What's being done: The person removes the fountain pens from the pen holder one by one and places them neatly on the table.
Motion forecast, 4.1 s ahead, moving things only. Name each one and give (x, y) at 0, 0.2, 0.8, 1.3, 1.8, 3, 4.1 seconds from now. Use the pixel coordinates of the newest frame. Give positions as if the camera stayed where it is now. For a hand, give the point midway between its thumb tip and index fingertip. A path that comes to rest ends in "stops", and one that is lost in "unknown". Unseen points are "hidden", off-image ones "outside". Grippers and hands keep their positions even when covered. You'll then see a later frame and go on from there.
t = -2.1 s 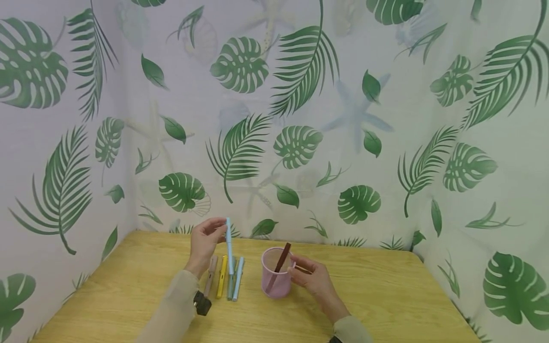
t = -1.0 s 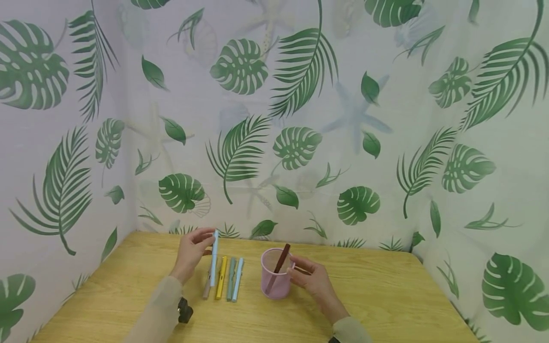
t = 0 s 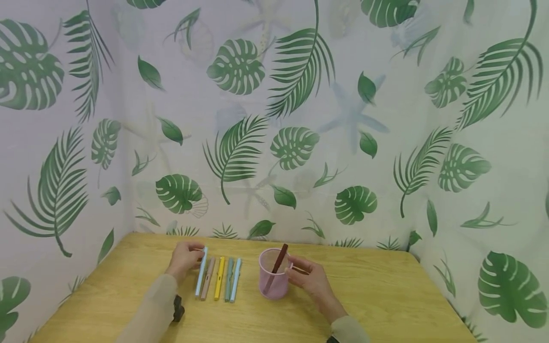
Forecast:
left hand: (218, 243) (218, 246) (217, 251) (217, 252) (217, 252) (217, 243) (239, 238)

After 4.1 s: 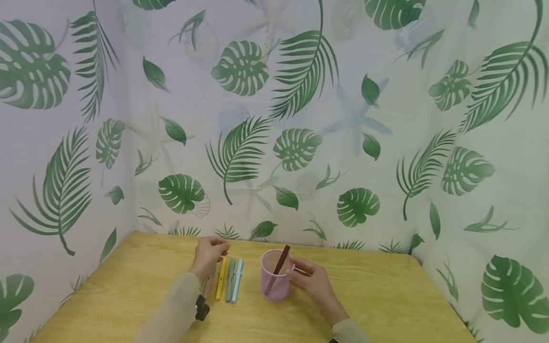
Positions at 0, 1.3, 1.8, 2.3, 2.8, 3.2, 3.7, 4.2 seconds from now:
left hand: (241, 238) (268, 234) (275, 231) (287, 232) (295, 238) (295, 242) stops

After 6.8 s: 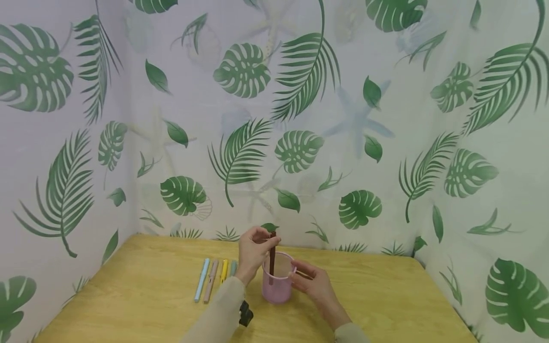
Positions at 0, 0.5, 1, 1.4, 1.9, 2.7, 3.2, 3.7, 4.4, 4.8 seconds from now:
dark red fountain pen: (272, 259) (269, 255) (268, 248) (264, 244) (256, 242) (237, 252) (233, 253) (229, 254) (215, 258) (208, 261)
left hand: (284, 232) (280, 228) (275, 224) (271, 221) (262, 219) (247, 225) (243, 226) (240, 224) (229, 228) (223, 231)

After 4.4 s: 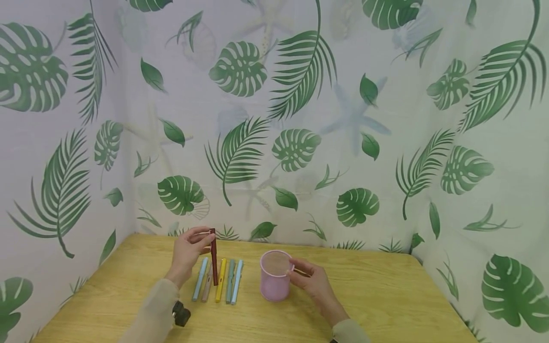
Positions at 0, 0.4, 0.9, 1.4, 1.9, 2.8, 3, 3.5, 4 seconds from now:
dark red fountain pen: (214, 257) (206, 260) (197, 259) (192, 268) (189, 271) (190, 276) stops
left hand: (227, 227) (221, 230) (211, 229) (211, 241) (208, 245) (210, 251) stops

